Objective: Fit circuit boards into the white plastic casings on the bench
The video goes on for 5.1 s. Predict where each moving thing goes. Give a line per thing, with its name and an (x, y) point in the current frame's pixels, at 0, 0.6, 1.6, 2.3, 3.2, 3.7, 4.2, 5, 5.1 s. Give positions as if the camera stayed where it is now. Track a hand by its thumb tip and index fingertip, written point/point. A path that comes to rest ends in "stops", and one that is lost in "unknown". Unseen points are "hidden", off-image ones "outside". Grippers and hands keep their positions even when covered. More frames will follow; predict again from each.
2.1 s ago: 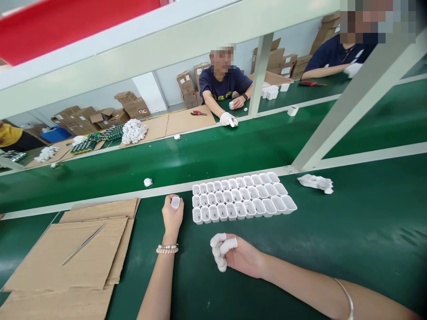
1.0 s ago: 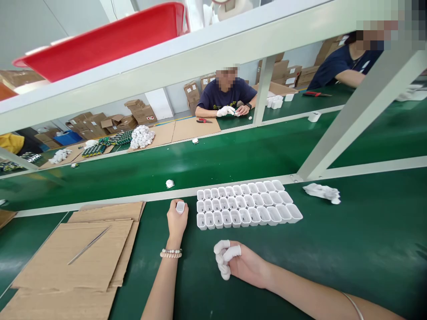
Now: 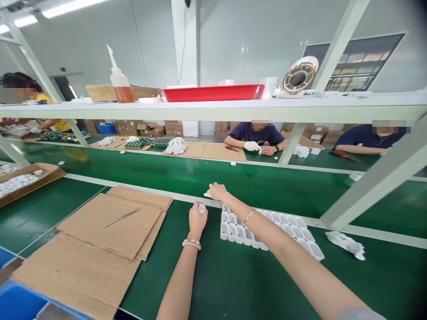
white plastic casing: (202, 209) (202, 207) (245, 209) (248, 210) stops
circuit board with white pad: (208, 194) (222, 194) (317, 179) (317, 178) (310, 181) (307, 183) (311, 183) (316, 177) (315, 178)
left hand: (204, 208)/(204, 207) (205, 208)/(204, 205) (240, 207)/(252, 198) (243, 204)/(257, 194) (244, 205)/(257, 195) (240, 208)/(256, 195) (242, 209)/(256, 193) (243, 209)/(252, 189) (242, 209)/(251, 188)
right hand: (208, 195)/(210, 190) (222, 195)/(223, 191) (265, 217)/(264, 196) (264, 218)/(260, 200) (264, 220)/(257, 208) (261, 219)/(260, 194) (264, 223)/(263, 198) (268, 225)/(268, 204) (267, 226)/(266, 205)

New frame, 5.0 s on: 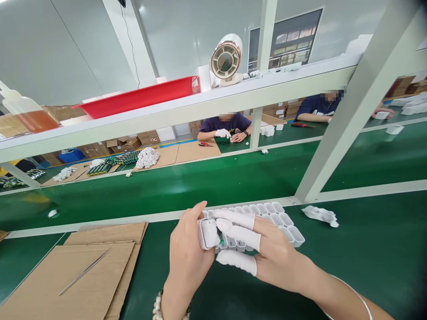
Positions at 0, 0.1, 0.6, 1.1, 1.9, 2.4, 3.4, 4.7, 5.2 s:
white plastic casing: (207, 234) (207, 234) (207, 234) (215, 237) (226, 236) (230, 238) (205, 236) (211, 243) (217, 244)
circuit board with white pad: (211, 234) (211, 234) (211, 234) (217, 237) (226, 237) (229, 238) (229, 243) (222, 244) (226, 244)
left hand: (204, 231)/(206, 205) (203, 231)/(205, 205) (202, 230)/(206, 205) (208, 230)/(214, 205) (217, 231)/(208, 203) (219, 232)/(217, 203) (195, 222)/(205, 204) (207, 226)/(217, 207) (209, 229)/(219, 209)
right hand: (226, 252)/(219, 227) (226, 253)/(219, 228) (224, 255)/(210, 228) (222, 261)/(209, 235) (221, 268)/(206, 238) (232, 244)/(224, 242) (245, 238)/(243, 241) (240, 244)/(234, 243) (240, 247)/(233, 244)

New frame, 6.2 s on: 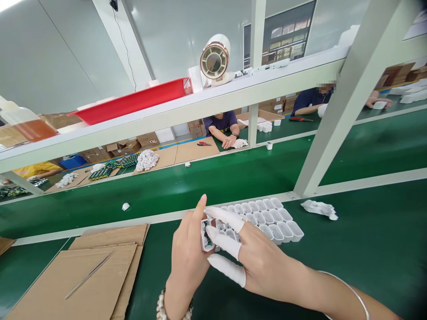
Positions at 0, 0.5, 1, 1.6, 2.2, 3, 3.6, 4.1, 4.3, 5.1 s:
white plastic casing: (207, 236) (162, 216) (197, 200) (219, 194) stops
circuit board with white pad: (208, 236) (162, 216) (198, 200) (219, 193) (219, 193) (219, 193) (219, 193) (219, 193) (219, 193) hidden
white plastic casing: (203, 213) (203, 213) (203, 213) (203, 213) (203, 213) (204, 213) (183, 212) (183, 212) (184, 213) (201, 241)
circuit board with white pad: (125, 206) (125, 206) (125, 206) (125, 206) (125, 206) (125, 206) (125, 206) (125, 206) (148, 210) hidden
left hand: (210, 226)/(205, 197) (179, 204)/(177, 198) (195, 204)/(190, 200) (193, 203)/(198, 199) (197, 211)/(203, 204) (204, 219)/(203, 215) (182, 214)/(180, 211) (186, 209)/(185, 206) (190, 211)/(186, 203) (200, 240)/(199, 201)
right hand: (216, 256)/(208, 232) (201, 266)/(185, 252) (194, 278)/(188, 279) (194, 281)/(190, 282) (195, 274)/(189, 279) (194, 273)/(190, 280) (187, 287)/(186, 290) (174, 197)/(174, 194) (172, 198)/(173, 194) (227, 252)/(213, 224)

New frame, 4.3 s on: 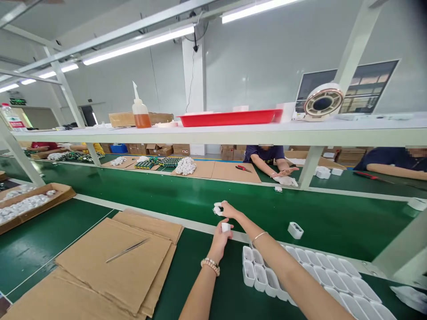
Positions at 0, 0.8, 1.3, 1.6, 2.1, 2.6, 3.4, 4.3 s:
white plastic casing: (226, 228) (291, 263) (294, 264) (297, 266) (299, 269) (289, 261) (306, 273) (298, 269)
circuit board with white pad: (218, 210) (422, 276) (379, 269) (350, 271) (339, 273) (343, 261) (330, 271) (314, 269)
left hand: (233, 229)/(229, 218) (281, 263)/(297, 220) (275, 258)/(299, 222) (278, 257)/(304, 222) (279, 259)/(308, 225) (278, 257)/(287, 214) (300, 262)/(312, 225) (289, 254)/(319, 230)
right hand: (214, 207)/(214, 204) (345, 290)/(339, 249) (332, 288)/(316, 252) (329, 290)/(311, 271) (327, 293)/(326, 285) (331, 292)/(310, 256) (334, 319)/(311, 300) outside/(301, 296)

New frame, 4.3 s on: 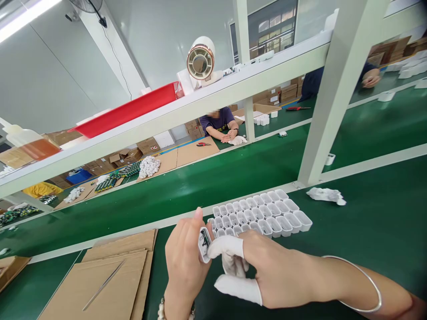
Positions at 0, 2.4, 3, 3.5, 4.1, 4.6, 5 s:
white plastic casing: (204, 244) (217, 202) stops
circuit board with white pad: (206, 244) (217, 200) stops
left hand: (207, 229)/(197, 210) (194, 210)/(191, 209) (203, 214)/(201, 220) (202, 208)/(212, 204) (203, 208)/(212, 206) (199, 212)/(210, 210) (201, 217)/(211, 212)
right hand: (226, 287)/(211, 265) (199, 299)/(197, 299) (248, 319)/(257, 318) (236, 264)/(223, 255) (239, 280)/(224, 265) (299, 198)/(291, 192) (293, 202)/(285, 198)

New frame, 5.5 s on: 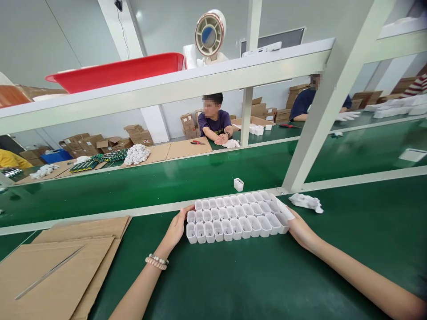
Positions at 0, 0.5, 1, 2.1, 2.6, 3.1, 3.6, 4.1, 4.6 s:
pair of white plastic casings: (191, 225) (191, 225) (191, 225) (186, 217) (184, 215) stops
left hand: (184, 207)/(196, 205) (184, 207)/(195, 206) (183, 208)/(189, 207) (193, 231)/(186, 200) (192, 225)/(184, 200) (193, 225)/(182, 199) stops
right hand: (275, 204)/(267, 200) (275, 204)/(269, 199) (278, 203)/(271, 196) (259, 260)/(256, 275) (259, 262)/(256, 276) (258, 265)/(256, 277) stops

